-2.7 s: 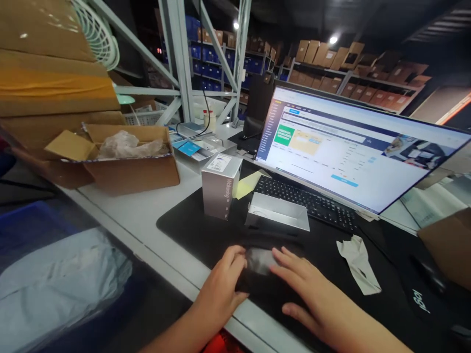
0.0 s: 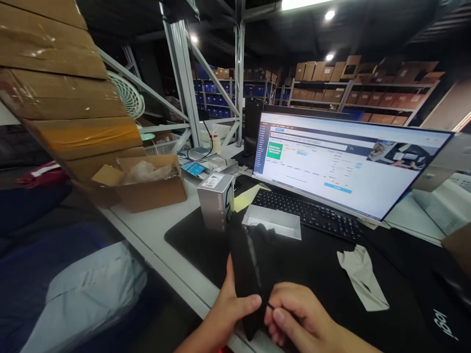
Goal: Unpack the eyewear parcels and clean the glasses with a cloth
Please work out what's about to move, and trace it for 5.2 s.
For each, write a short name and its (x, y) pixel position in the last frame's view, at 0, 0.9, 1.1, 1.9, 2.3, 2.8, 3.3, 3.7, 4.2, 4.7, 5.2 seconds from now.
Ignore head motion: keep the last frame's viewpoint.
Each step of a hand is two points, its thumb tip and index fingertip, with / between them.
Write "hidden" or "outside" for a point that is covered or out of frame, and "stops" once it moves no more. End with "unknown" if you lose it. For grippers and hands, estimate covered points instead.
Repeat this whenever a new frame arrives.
black zippered glasses case: (252, 275) (309, 292) (311, 287) (295, 269) (288, 263) (280, 267) (275, 267) (277, 267) (298, 301) (304, 272) (297, 281)
white inner box tray: (275, 223) (275, 223) (275, 223) (279, 275) (286, 278) (283, 272) (277, 270) (279, 271) (294, 308) (296, 292) (292, 300)
silver eyewear box sleeve: (216, 201) (216, 201) (216, 201) (216, 201) (216, 201) (216, 201) (216, 201) (220, 200) (227, 224) (235, 229) (239, 235)
left hand: (260, 295)/(243, 250) (280, 322)/(308, 270) (299, 321)/(316, 268) (261, 296)/(266, 297) (269, 300)/(247, 250) (266, 304)/(261, 262) (260, 284)/(250, 226) (225, 197)/(207, 176) (198, 216)/(201, 216) (213, 216)/(216, 215) (215, 223)/(215, 224)
right hand: (273, 314)/(270, 338) (325, 246)/(314, 249) (331, 301)/(308, 241) unknown

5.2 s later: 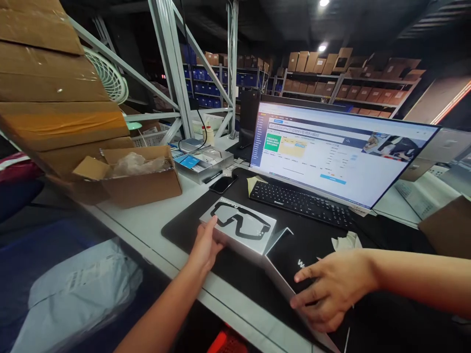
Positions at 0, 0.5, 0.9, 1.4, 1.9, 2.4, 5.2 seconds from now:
black zippered glasses case: (300, 267) (296, 265) (289, 275) (288, 271) (293, 271) (303, 279) hidden
white inner box tray: (294, 284) (290, 279) (288, 285) (288, 281) (294, 281) (304, 290) hidden
silver eyewear box sleeve: (239, 227) (238, 233) (232, 237) (232, 241) (231, 245) (233, 247) (294, 235)
grey barcode scanner: hidden hidden outside outside outside outside (410, 318)
left hand: (215, 216)/(216, 217) (219, 226)/(211, 224) (218, 234)/(216, 207) (214, 244)/(219, 210) (211, 251)/(215, 213) (213, 254)/(222, 215) (275, 232)/(277, 211)
right hand: (321, 316)/(313, 324) (299, 302)/(292, 242) (305, 311)/(279, 253) (298, 307)/(278, 252) (290, 301)/(279, 250) (346, 275)/(340, 258) outside/(388, 347)

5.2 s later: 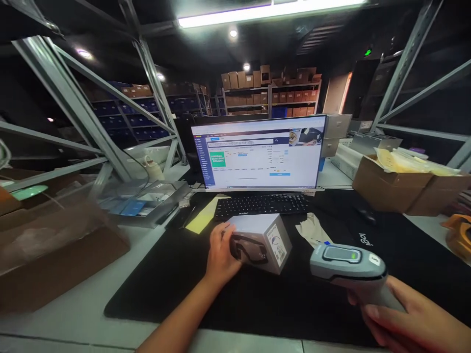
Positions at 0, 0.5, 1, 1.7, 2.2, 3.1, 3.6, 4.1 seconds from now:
silver eyewear box sleeve: (259, 242) (253, 230) (255, 233) (247, 236) stops
grey barcode scanner: (355, 273) hidden hidden (423, 255) (423, 255) hidden hidden hidden
left hand: (243, 247)/(236, 227) (256, 262)/(232, 228) (254, 264)/(234, 228) (196, 217)/(189, 217) (193, 217)/(190, 215) (208, 213)/(204, 208) (206, 209)/(205, 207) (205, 205)/(204, 206)

